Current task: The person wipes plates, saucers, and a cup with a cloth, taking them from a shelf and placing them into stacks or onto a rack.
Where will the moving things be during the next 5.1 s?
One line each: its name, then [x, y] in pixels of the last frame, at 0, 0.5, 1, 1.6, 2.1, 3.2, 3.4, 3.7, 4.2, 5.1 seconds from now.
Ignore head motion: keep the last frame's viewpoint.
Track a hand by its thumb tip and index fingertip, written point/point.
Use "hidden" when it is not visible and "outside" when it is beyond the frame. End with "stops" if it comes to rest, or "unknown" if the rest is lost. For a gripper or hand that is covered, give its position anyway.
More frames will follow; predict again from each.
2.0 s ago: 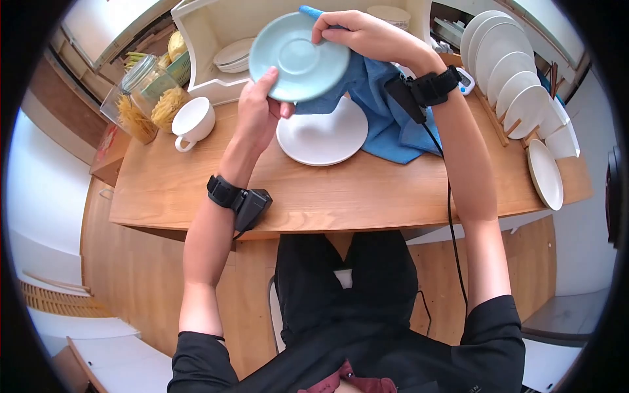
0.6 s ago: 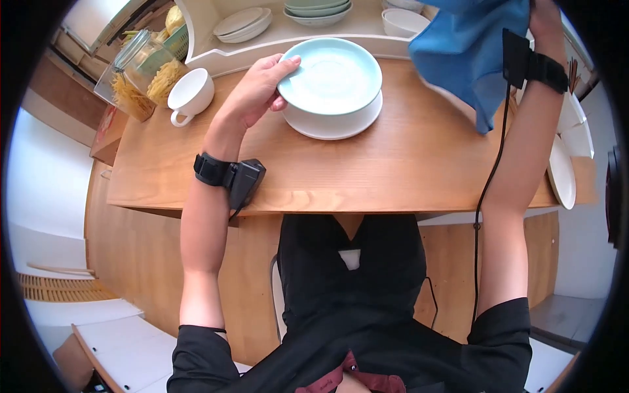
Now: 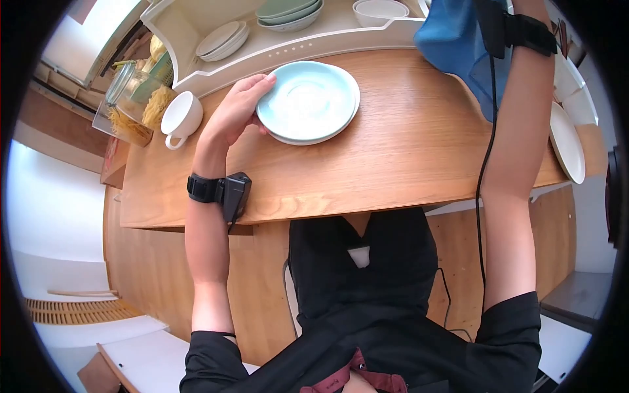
blue cloth: hidden hidden [450, 35] outside outside [355, 4] [366, 6] [349, 21] [249, 34] [331, 77]
small white plate with rim lines: [218, 38] [218, 38] [218, 38] [218, 38] [219, 38] [257, 26] [291, 19] [293, 33] [266, 38] [275, 38]

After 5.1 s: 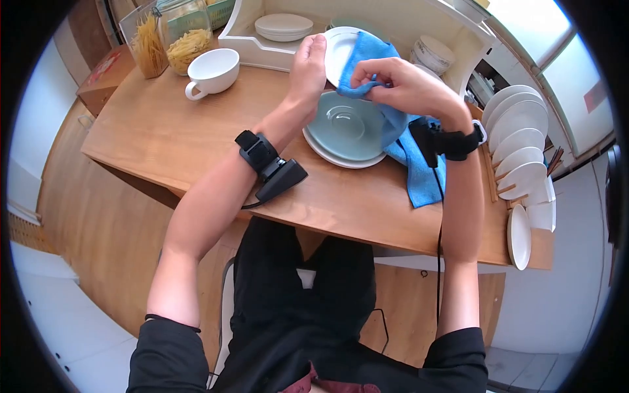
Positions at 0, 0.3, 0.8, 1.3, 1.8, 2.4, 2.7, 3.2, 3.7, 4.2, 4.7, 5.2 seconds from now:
blue cloth: [396, 126] [418, 137] [414, 137] [422, 133] [419, 133] [406, 118] [426, 141] [423, 136] [414, 121] [430, 144] [406, 131] [418, 135]
small white plate with rim lines: [352, 59] [375, 79] [362, 63] [376, 66] [374, 74] [354, 47] [397, 69] [381, 66] [368, 44] [388, 84] [352, 38] [383, 58]
left hand: [320, 35]/[334, 40] [342, 41]/[357, 49] [329, 37]/[340, 41] [336, 41]/[345, 39] [346, 48]/[350, 43] [314, 37]/[315, 32] [362, 67]/[371, 73] [356, 47]/[367, 58] [357, 44]/[371, 54] [375, 66]/[374, 82] [329, 31]/[340, 44] [366, 56]/[369, 60]
right hand: [374, 93]/[361, 86] [404, 64]/[388, 51] [396, 88]/[385, 81] [412, 48]/[397, 41] [404, 52]/[387, 49] [393, 42]/[375, 39] [418, 45]/[403, 43] [410, 28]/[389, 23] [408, 34]/[400, 25] [406, 41]/[395, 34] [393, 31]/[387, 31] [419, 41]/[415, 31]

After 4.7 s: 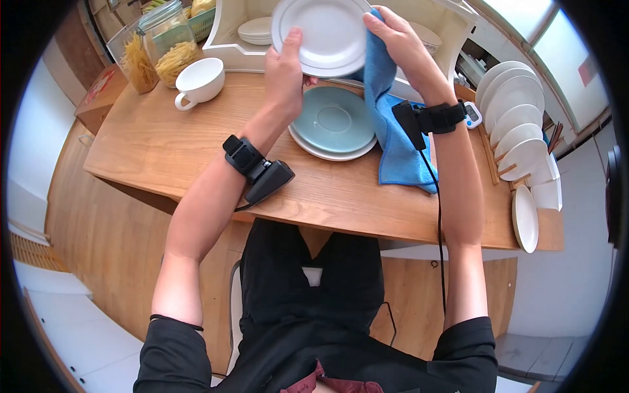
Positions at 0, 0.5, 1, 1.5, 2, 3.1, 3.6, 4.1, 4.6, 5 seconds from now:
blue cloth: [390, 118] [402, 120] [398, 119] [388, 116] [404, 129] [401, 106] [384, 126] [433, 112] [453, 123] [449, 126]
small white plate with rim lines: [323, 32] [356, 47] [341, 47] [325, 32] [365, 73] [345, 50] [330, 43] [345, 87] [341, 108] [336, 114]
left hand: [299, 28]/[313, 40] [338, 47]/[344, 52] [326, 35]/[335, 40] [299, 28]/[311, 26] [347, 58]/[353, 62] [323, 38]/[338, 47] [301, 31]/[326, 35] [325, 53]/[332, 63] [331, 73]/[329, 82] [321, 78]/[310, 86]
right hand: [364, 20]/[359, 20] [391, 25]/[386, 16] [375, 20]/[373, 13] [368, 22]/[370, 20] [386, 44]/[382, 34] [397, 19]/[409, 7] [354, 71]/[330, 56] [462, 52]/[449, 38] [489, 54]/[477, 37] [488, 56]/[475, 36]

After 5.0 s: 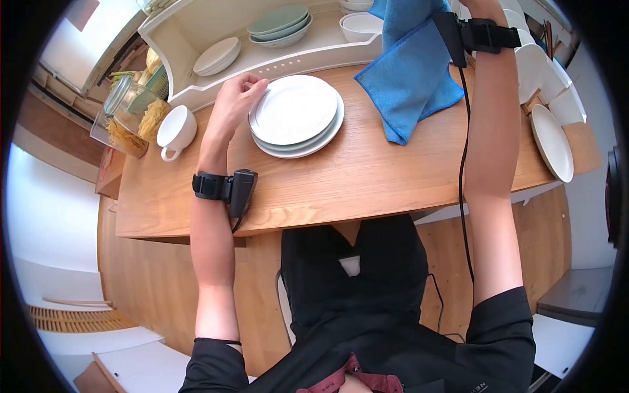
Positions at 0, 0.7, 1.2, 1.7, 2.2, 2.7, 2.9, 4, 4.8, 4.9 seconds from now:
blue cloth: [408, 69] [418, 65] [417, 55] [415, 52] [409, 51] [385, 55] [365, 60] [310, 93] [309, 103] [309, 104]
white saucer: [216, 54] [216, 54] [216, 54] [219, 52] [214, 52] [222, 45] [264, 56] [278, 53] [272, 57] [270, 58]
left hand: [265, 82]/[263, 93] [271, 88]/[266, 93] [220, 55]/[219, 58] [223, 63]/[219, 58] [198, 48]/[200, 51] [193, 53]/[194, 51] [216, 57]/[218, 49] [215, 59]/[233, 51] [216, 60]/[235, 57] [215, 63]/[232, 59]
right hand: outside outside outside outside outside outside outside [279, 77]/[258, 89] [250, 72]/[227, 76] [259, 76]/[235, 85]

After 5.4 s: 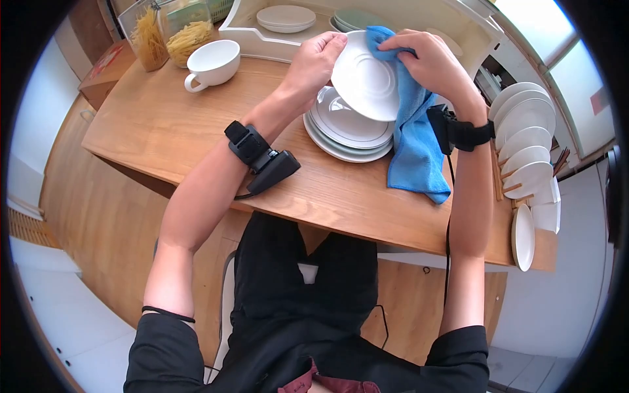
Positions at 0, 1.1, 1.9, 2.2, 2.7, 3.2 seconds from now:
blue cloth: [415, 128] [408, 130] [420, 120] [415, 122] [455, 107] [477, 126]
white saucer: [371, 76] [362, 69] [363, 51] [356, 50] [359, 81] [355, 101]
left hand: [342, 37]/[353, 44] [334, 32]/[345, 36] [321, 25]/[332, 28] [312, 25]/[324, 26] [332, 43]/[340, 53] [340, 61]/[336, 66]
right hand: [404, 56]/[384, 47] [384, 66]/[359, 54] [415, 37]/[404, 24] [402, 47]/[392, 33] [487, 60]/[478, 46] [510, 73]/[504, 58]

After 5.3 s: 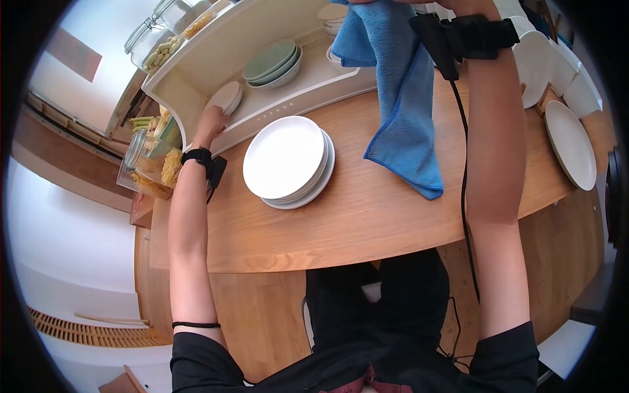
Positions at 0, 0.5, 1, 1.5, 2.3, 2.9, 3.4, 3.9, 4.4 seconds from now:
blue cloth: hidden [390, 89] [326, 100] [303, 94] [290, 148] [284, 106] [318, 122] [302, 125] [287, 103]
plain white shallow dish: hidden [218, 95] [224, 53] [225, 28] [224, 105] [206, 44] [229, 54] [221, 61] [208, 31]

